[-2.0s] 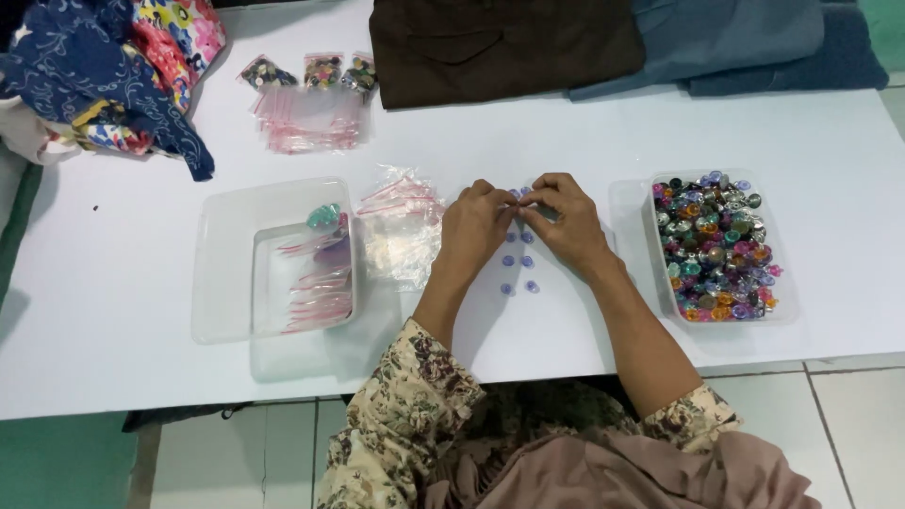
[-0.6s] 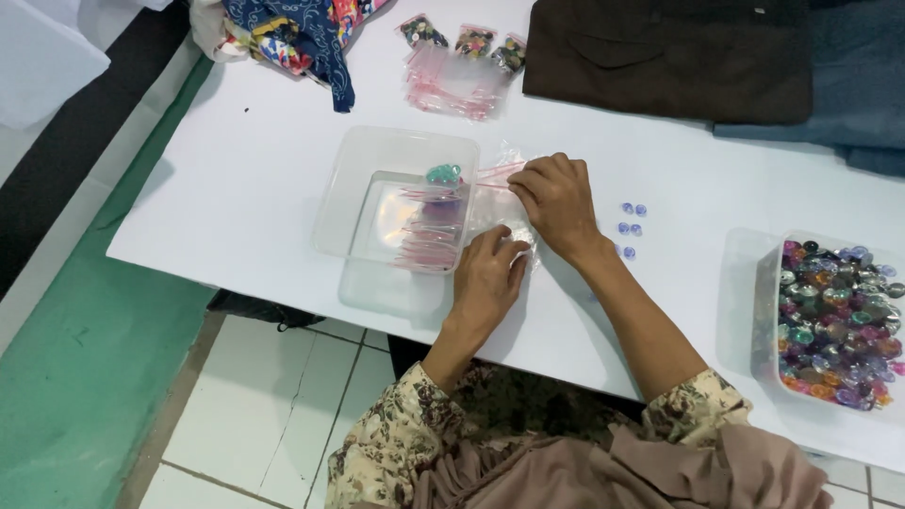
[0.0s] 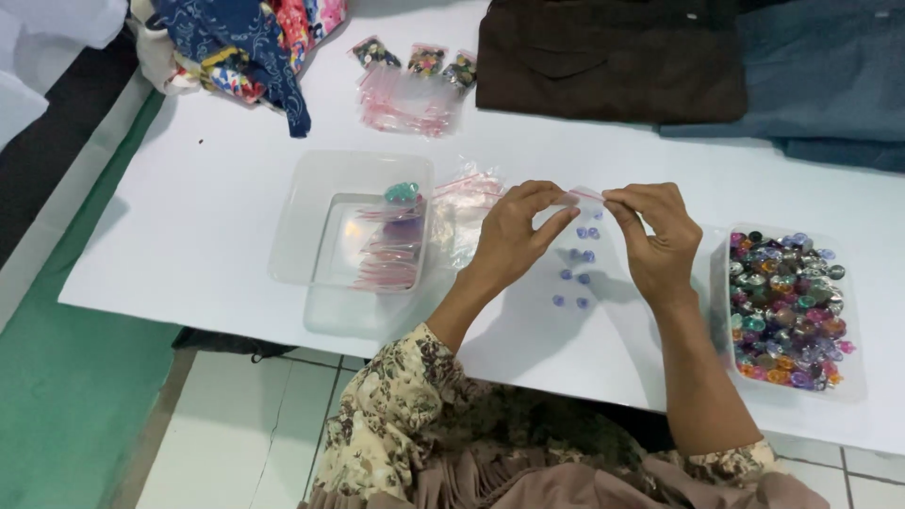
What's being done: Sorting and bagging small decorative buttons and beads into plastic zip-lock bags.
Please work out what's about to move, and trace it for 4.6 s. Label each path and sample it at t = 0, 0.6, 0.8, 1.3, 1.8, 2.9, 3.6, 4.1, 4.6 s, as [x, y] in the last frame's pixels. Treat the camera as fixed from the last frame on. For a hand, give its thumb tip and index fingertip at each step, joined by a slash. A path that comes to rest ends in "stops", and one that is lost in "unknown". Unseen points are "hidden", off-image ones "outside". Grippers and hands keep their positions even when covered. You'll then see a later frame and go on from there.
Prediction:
small clear zip-lock bag with red strip: [583, 206] [595, 189] [595, 194] [597, 188] [589, 199] [584, 215] [588, 211] [580, 205] [573, 186]
left hand: [574, 214]/[571, 200] [588, 189]/[585, 185] [585, 194]/[585, 188] [585, 184]/[588, 181] [585, 195]/[582, 190] [584, 210]/[584, 203] [580, 208]/[578, 201] [591, 238]/[599, 183] [586, 212]/[587, 159]
right hand: [608, 198]/[605, 194] [594, 202]/[608, 183] [590, 207]/[610, 184] [591, 209]/[608, 191] [592, 207]/[607, 189] [584, 209]/[592, 211] [587, 209]/[591, 211] [600, 214]/[591, 222] [624, 196]/[613, 185]

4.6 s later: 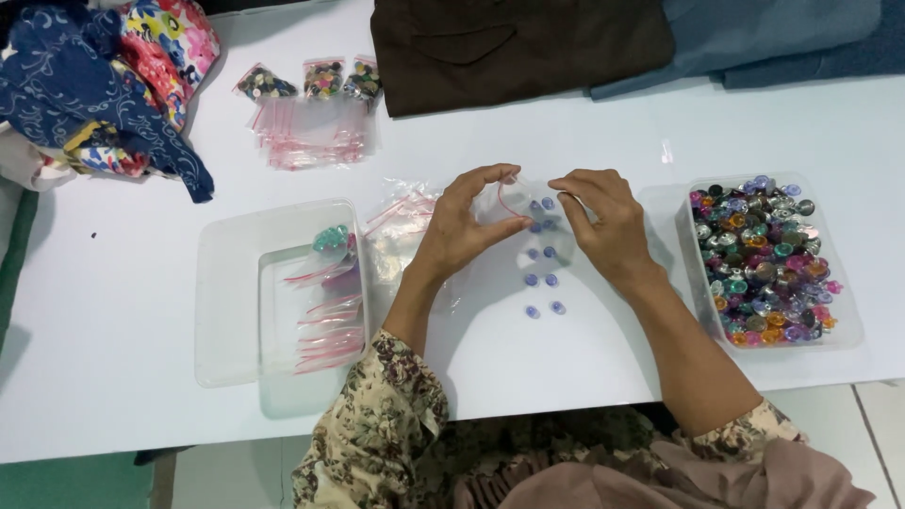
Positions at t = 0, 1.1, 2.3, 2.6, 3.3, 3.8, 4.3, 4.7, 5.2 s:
translucent purple button: [536, 205] [556, 191] hidden hidden hidden hidden hidden hidden hidden
translucent purple button: [547, 202] [568, 193] hidden hidden hidden hidden hidden hidden hidden
translucent purple button: [536, 228] [536, 228] [536, 228] [533, 224] [556, 196] hidden hidden hidden hidden
translucent purple button: [550, 225] [550, 225] [550, 225] [545, 224] [567, 197] [562, 201] hidden hidden hidden
left hand: [530, 226]/[516, 169] [537, 222]/[520, 167] [533, 215]/[509, 159] [526, 210]/[499, 154] [537, 219]/[517, 163] [544, 228]/[527, 173] [546, 234]/[535, 178] [533, 214]/[505, 159] [536, 214]/[508, 158]
right hand: [567, 195]/[552, 187] [557, 193]/[554, 177] [552, 197]/[547, 184] [532, 233]/[534, 216] [551, 200]/[552, 185] [549, 204]/[548, 188] [543, 210]/[545, 193] [548, 221]/[539, 217] [536, 260]/[538, 256]

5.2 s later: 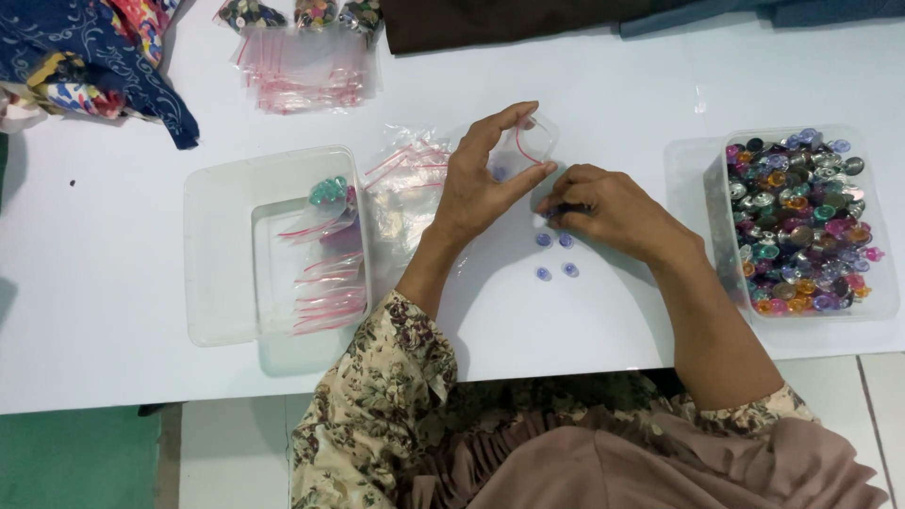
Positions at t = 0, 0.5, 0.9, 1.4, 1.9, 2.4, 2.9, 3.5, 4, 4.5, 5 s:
small clear zip-lock bag with red strip: [519, 150] [526, 154] [537, 162] [535, 164] [535, 165] [509, 144] [514, 148] [547, 170] [545, 171] [535, 169] [537, 173]
translucent purple button: [549, 212] [564, 169] [577, 160] hidden hidden hidden hidden hidden hidden hidden hidden
translucent purple button: [563, 209] [576, 169] [587, 162] [590, 164] hidden hidden hidden hidden hidden hidden hidden
translucent purple button: [566, 240] [566, 240] [566, 240] [566, 240] [566, 240] [560, 237] [560, 225] [595, 164] hidden hidden hidden
translucent purple button: [570, 269] [570, 269] [570, 269] [570, 269] [570, 269] [570, 269] [570, 269] [570, 269] [570, 269] [570, 269] [597, 209]
left hand: [553, 170]/[526, 105] [556, 176]/[536, 111] [567, 188]/[551, 122] [566, 188]/[550, 121] [571, 188]/[554, 124] [541, 155]/[512, 96] [543, 160]/[517, 99] [580, 191]/[562, 128] [579, 189]/[561, 125] [565, 186]/[549, 126] [568, 187]/[549, 128]
right hand: [549, 223]/[551, 218] [565, 175]/[564, 156] [574, 164]/[573, 144] [574, 164]/[573, 143] [572, 165]/[575, 148] [550, 257]/[529, 240] [554, 234]/[536, 226] [582, 167]/[578, 148] [582, 164]/[580, 148] [576, 206]/[572, 181] [530, 290]/[523, 275]

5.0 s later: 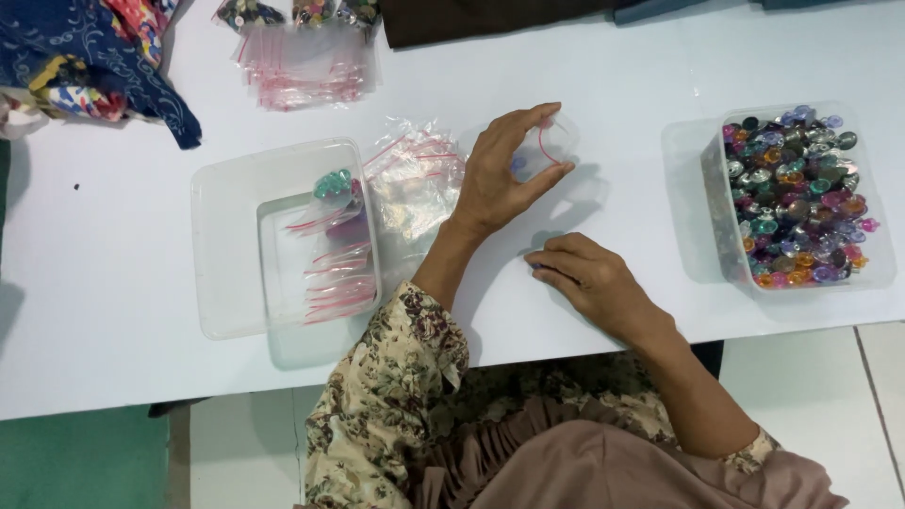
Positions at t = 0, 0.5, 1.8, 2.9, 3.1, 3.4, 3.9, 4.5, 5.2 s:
small clear zip-lock bag with red strip: [540, 151] [546, 151] [545, 158] [575, 135] [572, 133] [587, 123] [582, 118] [584, 139] [591, 143]
translucent purple button: [537, 264] [626, 98] hidden hidden hidden hidden hidden hidden hidden
translucent purple button: [602, 184] [637, 102] [591, 147] hidden hidden hidden hidden hidden hidden
left hand: [572, 164]/[552, 106] [574, 165]/[557, 104] [574, 176]/[561, 117] [574, 175]/[571, 131] [567, 170]/[562, 123] [574, 169]/[570, 137] [571, 155]/[560, 129] [566, 151]/[561, 143] [570, 153]/[565, 147]
right hand: [537, 269]/[530, 254] [623, 102]/[628, 81] [582, 150]/[585, 122] [583, 139]/[585, 138] [570, 147]/[573, 138] [587, 136]/[578, 143] [580, 142]/[578, 147] [594, 136]/[592, 136] [577, 146]/[579, 150]

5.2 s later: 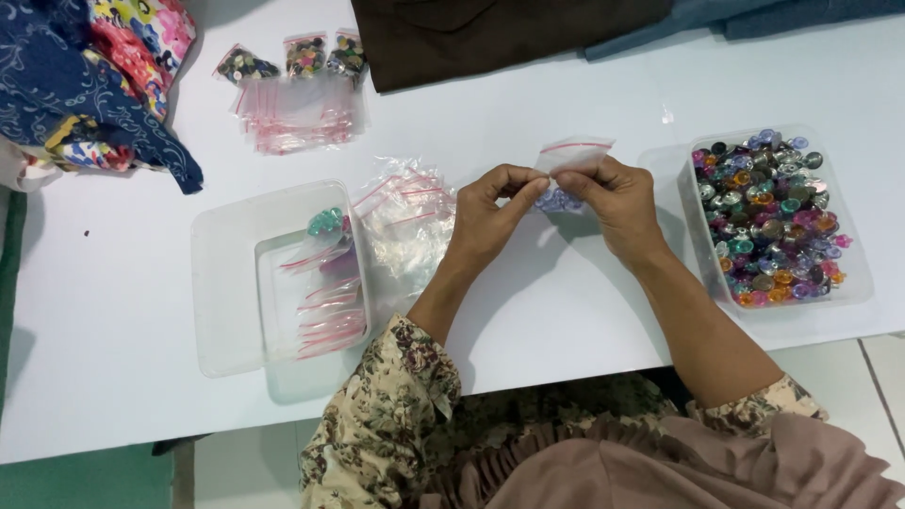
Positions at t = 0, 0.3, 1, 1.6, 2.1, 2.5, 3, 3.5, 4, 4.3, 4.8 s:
small clear zip-lock bag with red strip: [568, 174] [567, 167] [568, 168] [567, 174] [565, 179] [568, 179] [571, 182] [557, 184] stops
right hand: [556, 177]/[559, 180] [557, 174]/[555, 175] [553, 178]/[556, 186] [556, 176]/[559, 177] [550, 180]/[555, 180] [554, 181]/[559, 175] [576, 165]/[577, 171] [565, 176]/[569, 182] stops

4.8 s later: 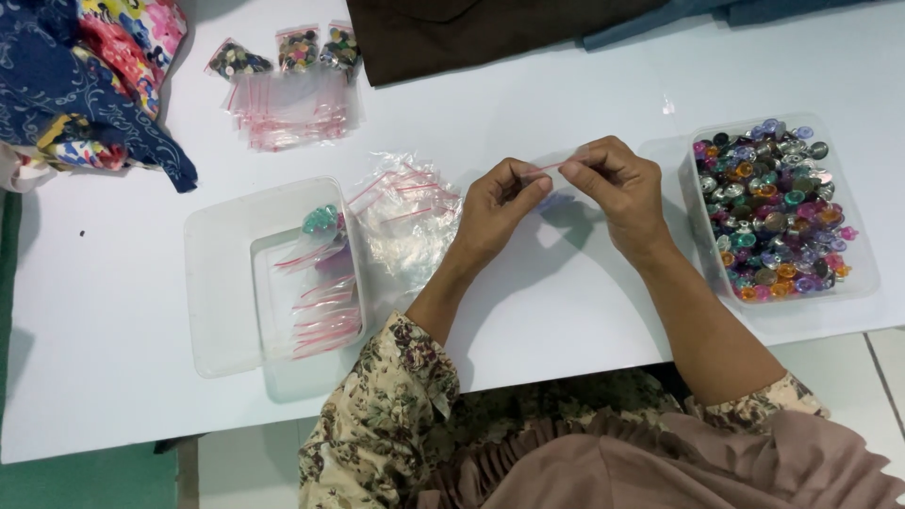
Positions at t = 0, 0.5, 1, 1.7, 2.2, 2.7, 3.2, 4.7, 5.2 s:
small clear zip-lock bag with red strip: [556, 184] [553, 191] [556, 192] [560, 190] [557, 194] [545, 190] [548, 196] [309, 252] [295, 270]
left hand: [550, 182]/[547, 176] [542, 176]/[543, 172] [545, 180]/[544, 176] [541, 179]/[541, 174] [541, 179]/[542, 173] [531, 176]/[531, 172] [528, 193]/[522, 186] [306, 267]/[301, 255] [294, 316]/[276, 275]
right hand: [566, 165]/[567, 169] [560, 172]/[559, 166] [575, 161]/[572, 166] [533, 204]/[537, 192] [520, 219]/[529, 198] [523, 206]/[526, 203] [528, 209]/[530, 194] [281, 269]/[296, 251] [310, 268]/[308, 266]

